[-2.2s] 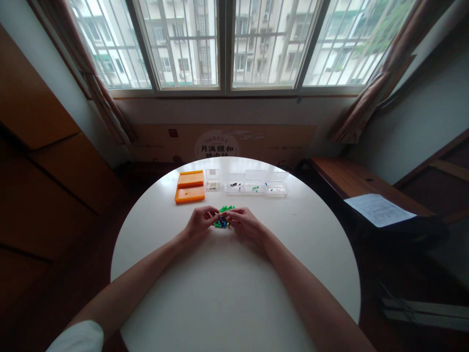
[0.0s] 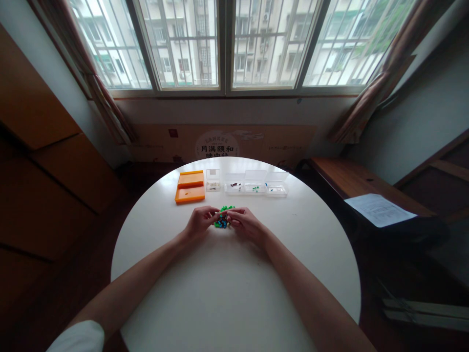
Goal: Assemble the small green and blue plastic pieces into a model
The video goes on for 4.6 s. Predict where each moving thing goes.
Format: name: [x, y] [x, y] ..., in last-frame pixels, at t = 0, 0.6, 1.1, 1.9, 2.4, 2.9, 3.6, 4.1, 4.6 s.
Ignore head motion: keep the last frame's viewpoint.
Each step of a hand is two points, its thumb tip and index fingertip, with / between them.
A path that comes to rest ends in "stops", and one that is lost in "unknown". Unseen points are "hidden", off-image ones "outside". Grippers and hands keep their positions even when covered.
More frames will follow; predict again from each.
tiny cream plastic piece: [222, 213] [222, 213] [222, 214] [222, 214] [222, 214] [222, 214] [220, 207] [214, 203] [214, 185]
left hand: [220, 215]/[221, 213] [221, 215]/[221, 212] [221, 215]/[221, 214] [221, 216]/[221, 214] [221, 215]/[220, 214] [221, 215]/[220, 214] [220, 210]/[220, 208] [214, 204]/[215, 203] [215, 184]/[214, 185]

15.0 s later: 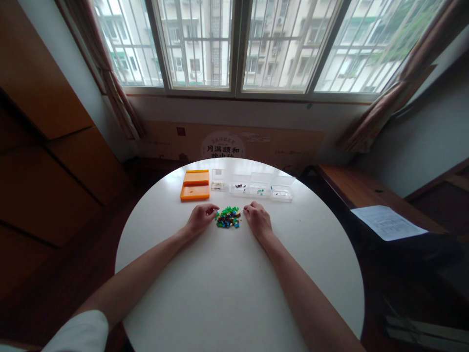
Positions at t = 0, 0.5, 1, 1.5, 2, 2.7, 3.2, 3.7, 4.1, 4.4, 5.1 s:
left hand: [216, 212]/[219, 210] [216, 212]/[219, 210] [216, 211]/[220, 209] [227, 216]/[228, 214] [231, 221]/[232, 220] stops
right hand: [246, 210]/[244, 212] [245, 211]/[245, 212] [246, 208]/[243, 210] [237, 210]/[234, 207] [234, 218]/[232, 216] stops

